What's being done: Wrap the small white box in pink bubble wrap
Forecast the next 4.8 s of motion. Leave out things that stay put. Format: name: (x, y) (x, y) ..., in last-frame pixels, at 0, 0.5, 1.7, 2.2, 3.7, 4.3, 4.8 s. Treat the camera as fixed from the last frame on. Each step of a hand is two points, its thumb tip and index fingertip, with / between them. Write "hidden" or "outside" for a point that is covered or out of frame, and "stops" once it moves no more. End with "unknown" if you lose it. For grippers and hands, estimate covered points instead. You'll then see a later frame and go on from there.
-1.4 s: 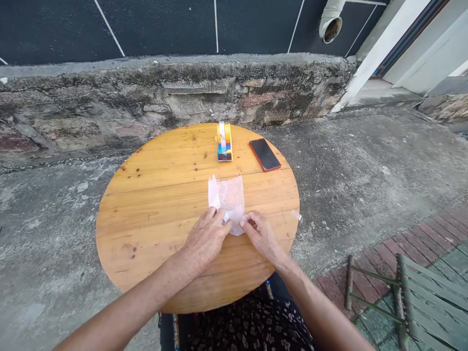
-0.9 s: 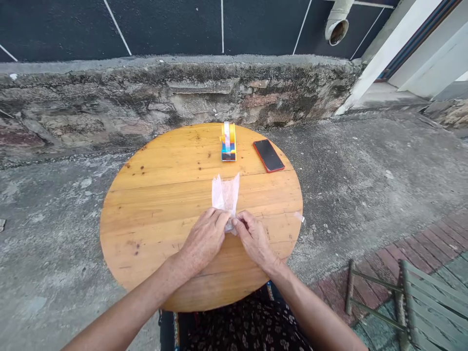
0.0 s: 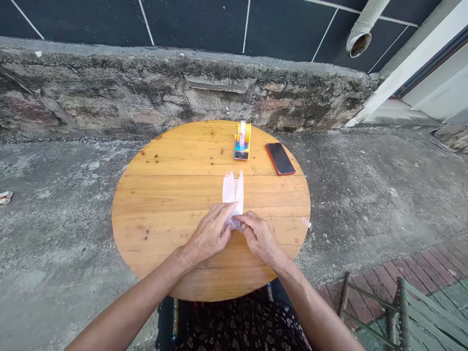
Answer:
left hand: (226, 223)/(239, 204) (225, 224)/(236, 207) (228, 223)/(237, 205) (228, 223)/(235, 208) (225, 232)/(237, 219) (227, 225)/(236, 218) (225, 228)/(240, 220)
right hand: (242, 224)/(230, 220) (238, 225)/(230, 221) (238, 224)/(231, 219) (237, 224)/(231, 214) (237, 223)/(231, 203) stops

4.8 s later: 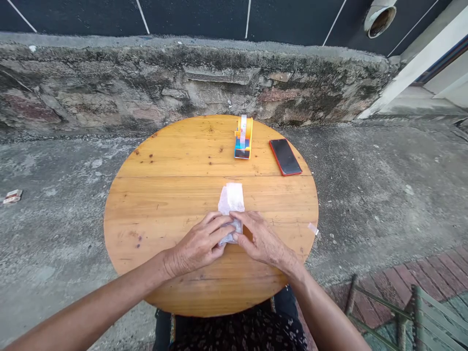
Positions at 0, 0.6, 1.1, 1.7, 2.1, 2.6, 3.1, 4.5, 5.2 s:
small white box: (227, 233) (227, 237) (229, 235) (229, 234) (230, 228) (230, 226) (231, 225) (230, 205) (229, 203)
left hand: (222, 238)/(239, 230) (218, 243)/(238, 232) (218, 240)/(238, 230) (219, 237)/(237, 227) (221, 232)/(235, 219) (224, 230)/(234, 218) (222, 229)/(234, 217) (226, 210)/(224, 196) (222, 204)/(226, 192)
right hand: (235, 235)/(229, 214) (234, 236)/(226, 217) (233, 232)/(227, 206) (231, 228)/(226, 206) (236, 215)/(228, 201) (251, 207)/(242, 201) (247, 215)/(237, 207) (230, 209)/(227, 204) (226, 201)/(226, 198)

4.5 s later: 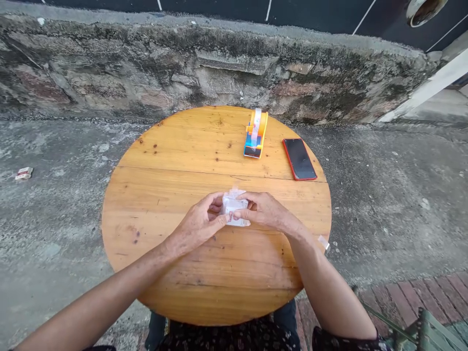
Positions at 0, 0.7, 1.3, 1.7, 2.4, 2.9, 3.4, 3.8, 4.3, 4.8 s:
pink bubble wrap: (235, 208) (235, 206) (236, 225) (235, 231) stops
small white box: (235, 210) (235, 207) (235, 229) (234, 234) (235, 232) stops
left hand: (231, 215)/(229, 198) (227, 207)/(232, 194) (228, 226)/(234, 213) (228, 231)/(233, 216) (229, 244)/(238, 232) stops
right hand: (235, 214)/(232, 207) (232, 204)/(232, 200) (235, 223)/(238, 221) (244, 229)/(240, 219) (260, 233)/(257, 233) (251, 243)/(247, 244) (250, 206)/(246, 205) (238, 205)/(237, 193) (239, 207)/(236, 208) (237, 209)/(236, 213)

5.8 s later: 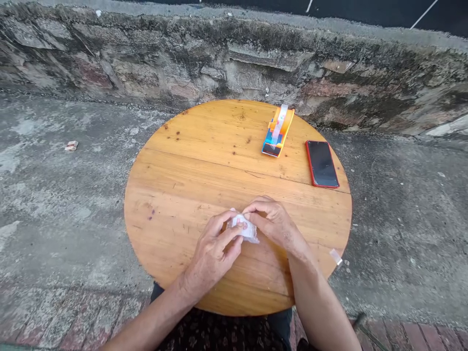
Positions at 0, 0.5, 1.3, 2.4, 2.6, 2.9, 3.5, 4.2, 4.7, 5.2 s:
left hand: (236, 236)/(248, 227) (236, 236)/(248, 227) (238, 235)/(249, 226) (238, 236)/(249, 227) (237, 235)/(249, 227) (237, 236)/(248, 227) (231, 245)/(237, 226) (236, 241)/(229, 203) stops
right hand: (247, 213)/(242, 220) (248, 217)/(238, 217) (249, 220)/(240, 222) (254, 219)/(240, 220) (254, 219)/(242, 219) (256, 215)/(244, 215) (267, 200)/(257, 196) (261, 204)/(251, 202) (254, 215)/(240, 214) (262, 207)/(252, 202)

